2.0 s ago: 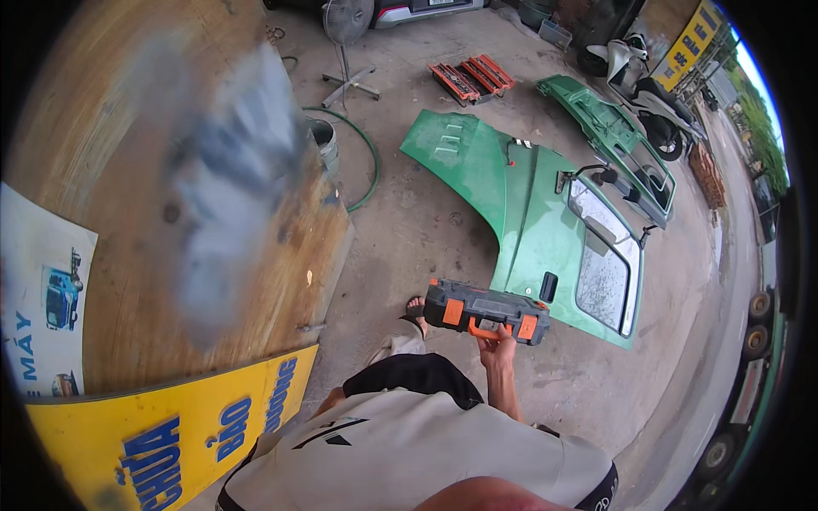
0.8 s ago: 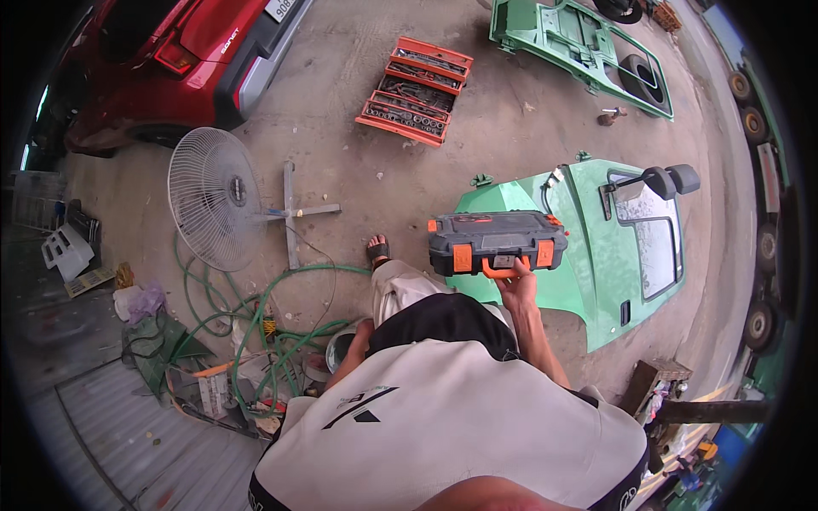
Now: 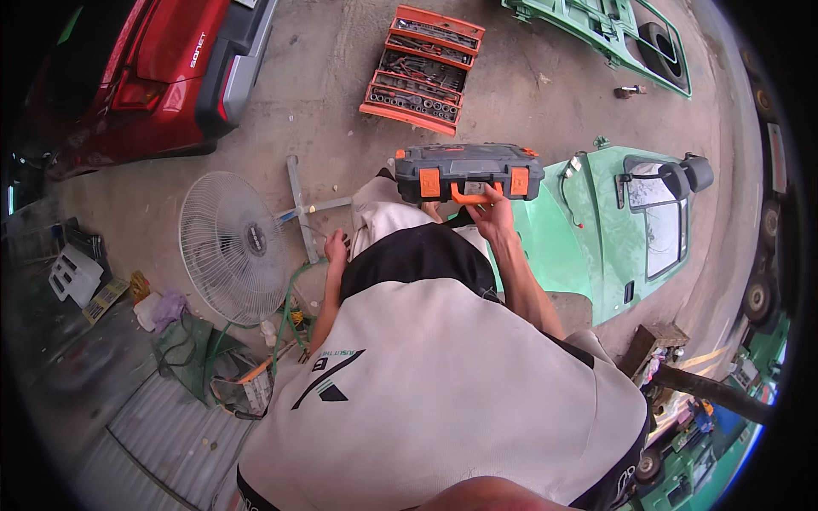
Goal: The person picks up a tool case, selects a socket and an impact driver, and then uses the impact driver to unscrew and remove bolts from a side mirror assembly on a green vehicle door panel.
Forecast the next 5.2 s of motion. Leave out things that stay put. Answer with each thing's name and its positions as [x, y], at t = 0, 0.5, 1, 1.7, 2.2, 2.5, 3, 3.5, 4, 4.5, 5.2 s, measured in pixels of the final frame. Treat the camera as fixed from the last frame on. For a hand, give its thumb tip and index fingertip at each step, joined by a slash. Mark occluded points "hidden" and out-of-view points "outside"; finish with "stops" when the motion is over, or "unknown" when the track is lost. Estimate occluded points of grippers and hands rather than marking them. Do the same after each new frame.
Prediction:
grey tool case with orange latches: [468, 174] [479, 107] [462, 67] [433, 71] [434, 65] [435, 63] [444, 60] [475, 83] [476, 76] [514, 64] [572, 91]
left hand: [343, 227]/[345, 228] [354, 164]/[356, 168] [410, 157]/[410, 165] [523, 139]/[500, 143] [521, 141]/[496, 142] [522, 140]/[498, 140] [518, 141]/[495, 142] [440, 142]/[434, 152] [496, 116]/[493, 123] [464, 99]/[460, 105] [556, 52]/[554, 54]
right hand: [487, 186]/[480, 185] [499, 111]/[494, 114] [482, 63]/[479, 67] [454, 67]/[450, 69] [459, 61]/[453, 61] [461, 62]/[455, 62] [469, 63]/[464, 63] [499, 79]/[494, 81] [495, 82]/[492, 84] [524, 76]/[520, 76] [568, 91]/[564, 93]

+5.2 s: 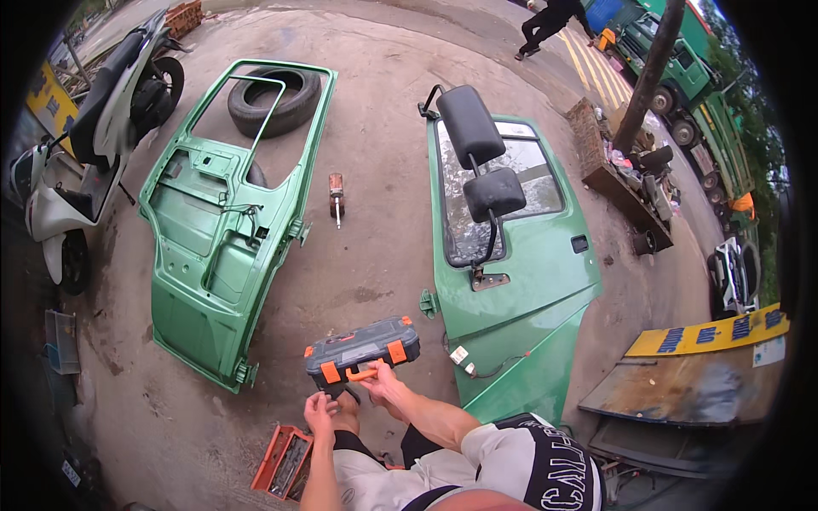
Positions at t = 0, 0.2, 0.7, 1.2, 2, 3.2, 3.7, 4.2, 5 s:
grey tool case with orange latches: [362, 353] [359, 343] [353, 301] [357, 289] [361, 292] [365, 289] [372, 297] [374, 309] [374, 309]
circuit tester with red coiled cord: hidden hidden hidden hidden hidden [351, 285] [351, 285] [351, 285] [355, 304]
left hand: [321, 398]/[322, 395] [334, 358]/[335, 356] [314, 299]/[309, 294] [340, 261]/[333, 254] [336, 277]/[323, 265] [327, 247]/[333, 254] [343, 254]/[338, 246] [358, 269]/[353, 263] [366, 275]/[365, 275]
right hand: [365, 365]/[365, 364] [362, 356]/[362, 355] [358, 303]/[359, 305] [358, 312]/[358, 309] [387, 316]/[382, 317] [397, 277]/[406, 273] [354, 332]/[359, 324] [370, 329]/[372, 325] [369, 311]/[369, 299]

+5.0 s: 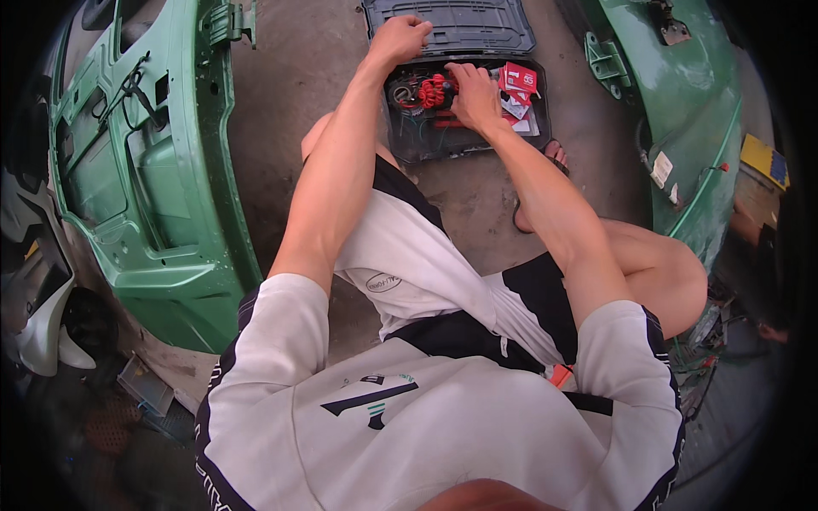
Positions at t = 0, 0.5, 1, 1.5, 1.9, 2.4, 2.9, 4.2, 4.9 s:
circuit tester with red coiled cord: [433, 91] [440, 94] [387, 32] [377, 36] [378, 43] [368, 49] [409, 47] [414, 62] [416, 63]
bunch of red and white packets: [518, 83] [518, 83] [518, 83] [518, 83] [518, 83] [518, 83] [518, 83] [526, 78] [545, 107]
left hand: [434, 24]/[428, 28] [447, 72]/[440, 63] [408, 7]/[399, 5] [387, 3]/[380, 1] [389, 6]/[382, 4] [378, 12]/[372, 12] [424, 19]/[414, 22] [436, 58]/[416, 44] [439, 58]/[416, 37]
right hand: [464, 95]/[455, 72] [467, 107]/[463, 84] [449, 74]/[454, 60] [451, 74]/[449, 73] [441, 75]/[436, 73] [446, 77]/[450, 74] [531, 123]/[531, 117] [538, 78]/[528, 87] [552, 103]/[549, 111]

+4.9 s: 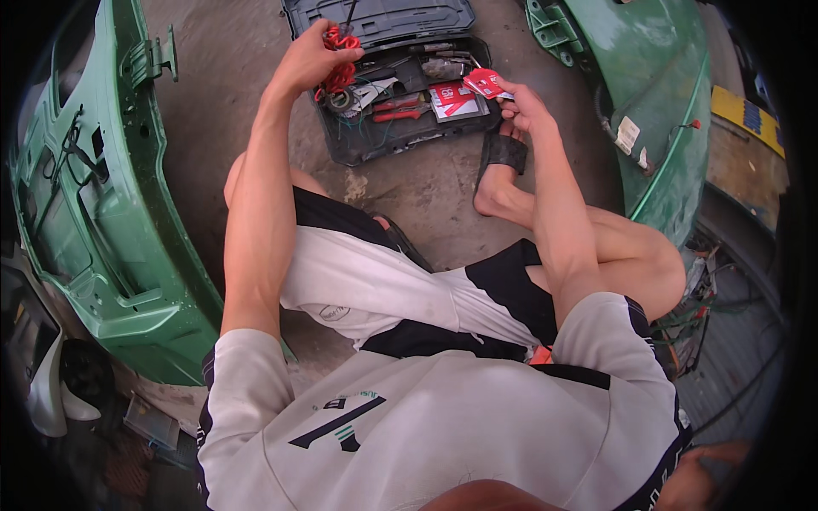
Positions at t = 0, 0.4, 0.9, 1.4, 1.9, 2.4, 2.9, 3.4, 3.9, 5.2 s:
circuit tester with red coiled cord: [339, 61] [339, 64] [329, 67] [317, 66] [311, 61] [307, 67] [338, 127] [365, 94] [355, 93] [356, 77]
bunch of red and white packets: [486, 84] [453, 62] stops
left hand: [362, 51]/[337, 32] [360, 53]/[335, 31] [344, 55]/[318, 34] [321, 28]/[302, 31] [316, 26]/[298, 31] [318, 42]/[293, 43] [352, 102]/[333, 99] [292, 28]/[292, 33] [308, 29]/[308, 38] [315, 31]/[312, 40]
right hand: [497, 76]/[495, 85] [469, 66]/[475, 74] [458, 64]/[469, 57] [423, 52]/[429, 42] [437, 40]/[444, 28] [413, 73]/[412, 74] [362, 113]/[361, 109] [359, 95]/[361, 105] [358, 90]/[388, 74] [371, 79]/[382, 69]

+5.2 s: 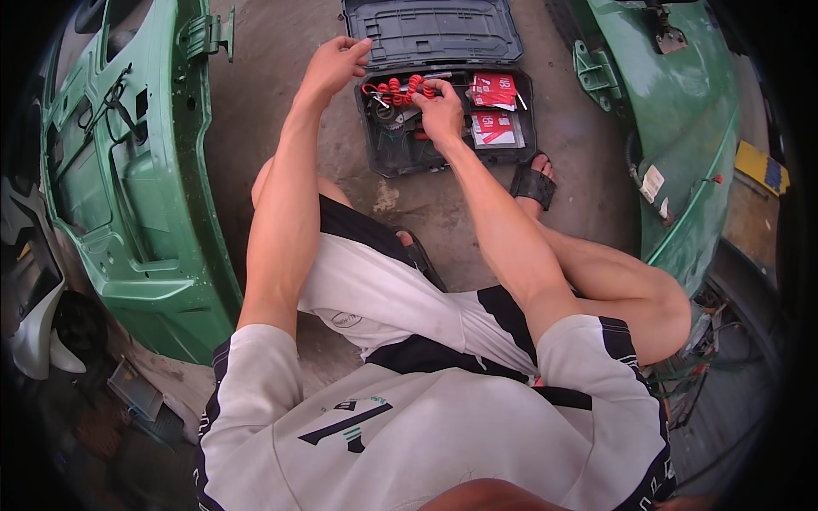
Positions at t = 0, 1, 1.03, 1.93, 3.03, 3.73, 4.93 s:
circuit tester with red coiled cord: [401, 92] [422, 91] [420, 91] [447, 139] stops
left hand: [370, 40]/[365, 49] [414, 100]/[414, 80] [413, 99]/[413, 79] [439, 142]/[439, 120] [511, 43]/[517, 35] outside outside
right hand: [415, 96]/[427, 88] [400, 205]/[406, 196] [401, 215]/[407, 203] [598, 236]/[608, 213] [631, 115]/[617, 78] [602, 244]/[609, 214] [572, 250]/[583, 225]

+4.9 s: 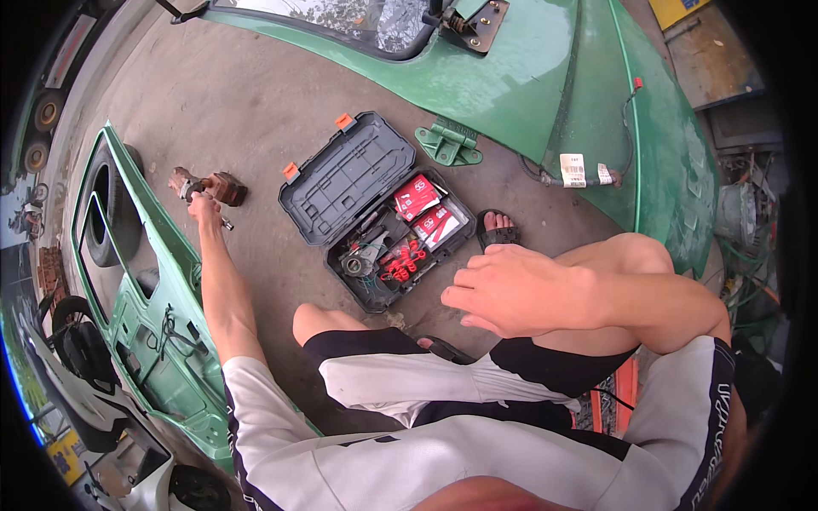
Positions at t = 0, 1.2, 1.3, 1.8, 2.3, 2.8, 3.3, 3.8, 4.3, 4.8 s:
worn orange cordless impact driver: [206, 188] [199, 188] [205, 185] [212, 191] [314, 271] [410, 260] [439, 272] [440, 272] [473, 290] [468, 310]
long chrome socket: [221, 220] [365, 255] [365, 255] [365, 255] hidden hidden hidden hidden hidden hidden
screwdriver bit with green band: hidden hidden hidden hidden hidden [312, 236] [275, 245] [314, 236] [304, 241] [277, 249]
left hand: [192, 190]/[204, 192] [216, 186]/[204, 204] [191, 180]/[178, 204] [194, 182]/[181, 203] [294, 266]/[239, 271] [299, 239]/[332, 232] [265, 240]/[276, 229] [290, 235]/[310, 223] [294, 249]/[309, 221] [223, 272]/[282, 225]
right hand: [469, 321]/[468, 298] [504, 323]/[479, 298] [513, 316]/[489, 291] [538, 308]/[517, 281] [421, 288]/[398, 230] [414, 251]/[415, 252] [442, 244]/[429, 246] [439, 239]/[417, 237] [436, 250]/[407, 253] [420, 259]/[390, 274]

